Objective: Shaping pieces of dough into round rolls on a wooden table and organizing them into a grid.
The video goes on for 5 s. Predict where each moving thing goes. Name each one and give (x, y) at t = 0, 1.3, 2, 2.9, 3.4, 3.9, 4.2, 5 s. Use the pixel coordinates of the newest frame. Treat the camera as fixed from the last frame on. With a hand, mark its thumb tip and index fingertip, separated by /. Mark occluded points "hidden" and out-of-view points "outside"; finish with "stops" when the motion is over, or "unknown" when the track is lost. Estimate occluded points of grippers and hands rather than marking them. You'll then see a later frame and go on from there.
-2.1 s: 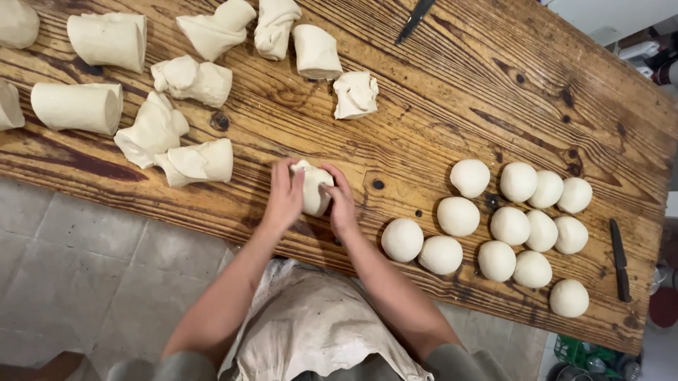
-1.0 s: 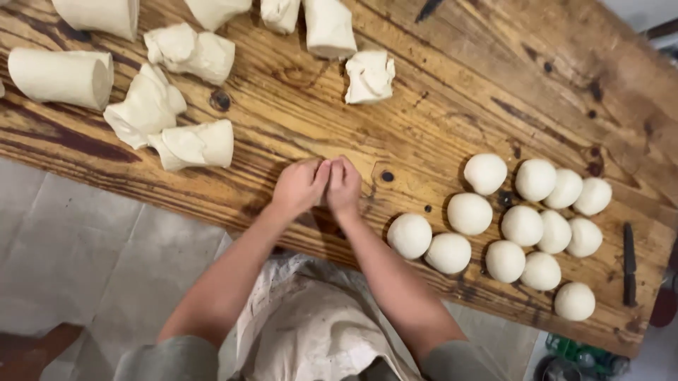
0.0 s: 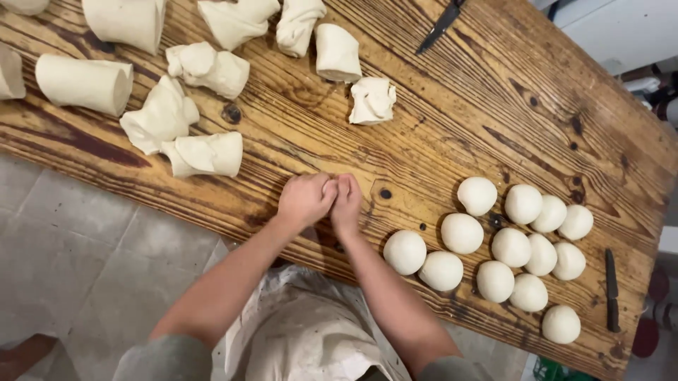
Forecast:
pale dough piece: (326, 198) (329, 174) (323, 204) (327, 192) (329, 190) (336, 195) (334, 192) (333, 199)
left hand: (337, 187)/(326, 190) (325, 161)/(331, 158) (337, 190)/(325, 200) (318, 177)/(325, 182) (328, 186)/(331, 177) (333, 182)/(334, 181) (323, 172)/(328, 162) (328, 192)/(333, 184)
right hand: (345, 176)/(335, 183) (344, 159)/(333, 157) (348, 189)/(331, 193) (334, 181)/(328, 171) (343, 176)/(330, 176) (350, 182)/(335, 178) (349, 178)/(340, 181) (338, 193)/(338, 185)

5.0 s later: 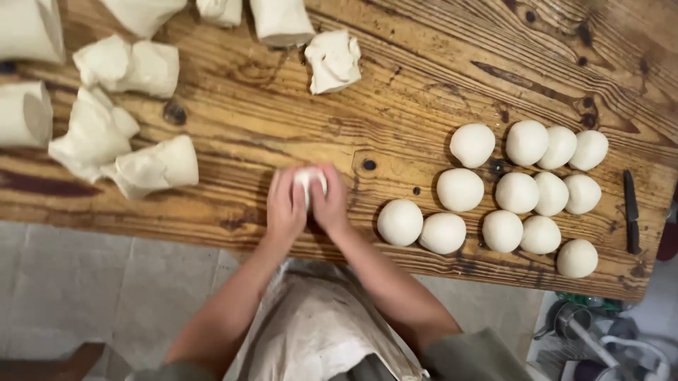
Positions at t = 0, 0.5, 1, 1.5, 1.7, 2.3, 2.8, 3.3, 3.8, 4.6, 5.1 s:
pale dough piece: (308, 186) (285, 201) (273, 218) (286, 222) (313, 190) (285, 206) (280, 200) (277, 197) (419, 185) (408, 177) (408, 177)
left hand: (297, 183)/(304, 171) (272, 202)/(274, 175) (261, 213)/(259, 190) (278, 226)/(278, 199) (310, 189)/(305, 166) (276, 213)/(272, 190) (251, 200)/(266, 172) (232, 195)/(253, 172) (419, 174)/(442, 159) (283, 180)/(267, 166) (284, 182)/(265, 168)
right hand: (313, 177)/(312, 168) (280, 186)/(266, 168) (258, 210)/(244, 192) (284, 220)/(272, 194) (316, 183)/(305, 160) (280, 204)/(276, 180) (297, 196)/(289, 174) (298, 172)/(283, 158) (451, 184)/(440, 160) (341, 86)/(376, 32) (368, 32)/(359, 36)

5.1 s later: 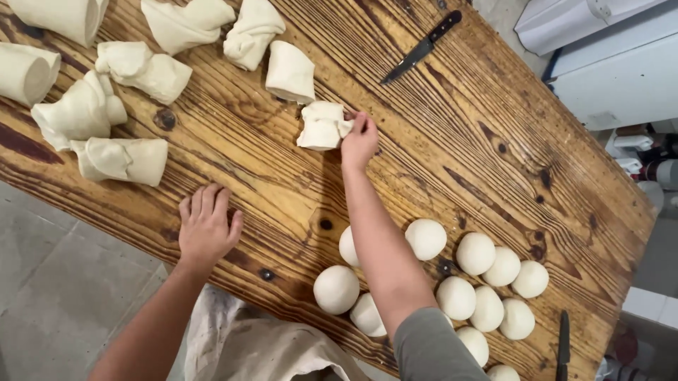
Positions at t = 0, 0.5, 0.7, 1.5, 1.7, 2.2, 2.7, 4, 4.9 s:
pale dough piece: (322, 126) (318, 136) (297, 157) (308, 158) (303, 210) (313, 272) (296, 225) (268, 226) (271, 216)
left hand: (240, 213)/(228, 194) (243, 220)/(235, 198) (237, 213)/(239, 191) (308, 165)/(306, 149) (295, 199)/(300, 199) (312, 279)/(307, 246) (289, 212)/(297, 196) (262, 211)/(267, 214) (246, 188)/(256, 182)
right hand: (361, 113)/(353, 114) (328, 139)/(345, 130) (295, 187)/(311, 175) (304, 315)/(309, 299) (333, 296)/(335, 280) (344, 276)/(330, 249) (288, 216)/(312, 198) (289, 214)/(275, 217) (288, 194)/(274, 195)

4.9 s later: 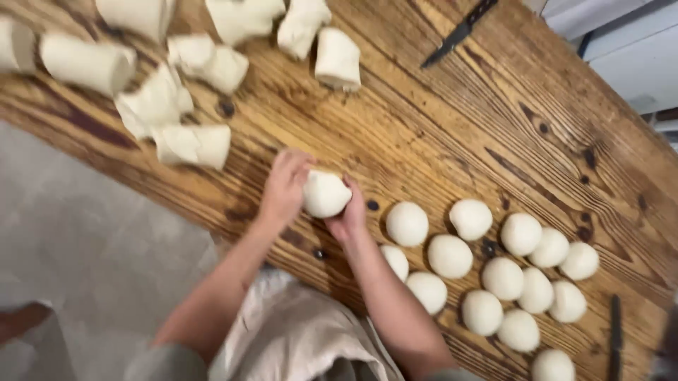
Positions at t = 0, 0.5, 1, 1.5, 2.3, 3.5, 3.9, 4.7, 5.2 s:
pale dough piece: (325, 194) (318, 195) (312, 224) (324, 200) (303, 196) (271, 216) (255, 193) (262, 172) (270, 181)
left hand: (305, 166)/(314, 159) (293, 164)/(299, 156) (317, 206)/(309, 215) (316, 194)/(318, 189) (300, 188)/(291, 171) (255, 212)/(267, 191) (244, 186)/(252, 167) (240, 166)/(252, 144) (269, 177)/(264, 153)
right hand: (341, 172)/(326, 174) (361, 172)/(352, 186) (325, 201)/(311, 202) (332, 186)/(326, 187) (315, 177)/(309, 170) (266, 228)/(269, 204) (249, 196)/(252, 169) (248, 175)/(253, 155) (269, 187)/(268, 167)

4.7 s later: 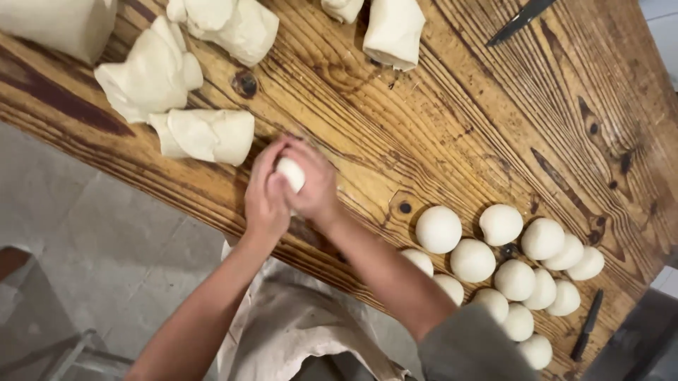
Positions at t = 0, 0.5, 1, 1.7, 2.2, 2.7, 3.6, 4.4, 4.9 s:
pale dough piece: (290, 176) (302, 193) (330, 174) (322, 184) (324, 176) (369, 166) (484, 190) stops
pale dough piece: (204, 135) (204, 135) (204, 135) (204, 135) (204, 135) (204, 135) (189, 130) (231, 161) (213, 141)
left hand: (272, 181)/(283, 147) (309, 200)/(299, 162) (333, 178)/(335, 139) (289, 164)/(307, 122) (282, 171)/(301, 130) (244, 290)/(251, 280) (154, 289)/(160, 280) (201, 183)/(197, 129) (166, 143)/(184, 114)
right hand: (273, 178)/(279, 151) (304, 204)/(299, 173) (331, 178)/(342, 146) (340, 197)/(347, 169) (342, 199)/(369, 168) (389, 167)/(394, 154) (175, 179)/(186, 109) (294, 155)/(287, 146) (172, 180)/(209, 132)

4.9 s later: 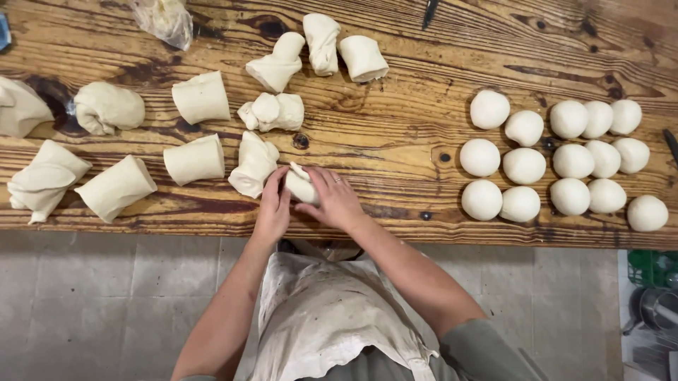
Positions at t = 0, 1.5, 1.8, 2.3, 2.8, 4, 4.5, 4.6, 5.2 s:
pale dough piece: (301, 185) (385, 206) (390, 205) (393, 179) (395, 175) (404, 177) (404, 185) (405, 200) (405, 194)
left hand: (285, 189)/(286, 167) (395, 192)/(389, 194) (390, 194)/(392, 199) (377, 183)/(388, 176) (397, 170)/(396, 160) (414, 158)/(412, 159) (406, 166)/(411, 166) (404, 179)/(407, 186) (413, 179)/(411, 192)
right hand: (298, 209)/(303, 169) (409, 191)/(403, 192) (405, 188)/(395, 194) (422, 154)/(405, 157) (420, 173)/(411, 171) (423, 159)/(418, 148) (426, 160)/(411, 160) (426, 174)/(414, 181) (416, 177)/(407, 186)

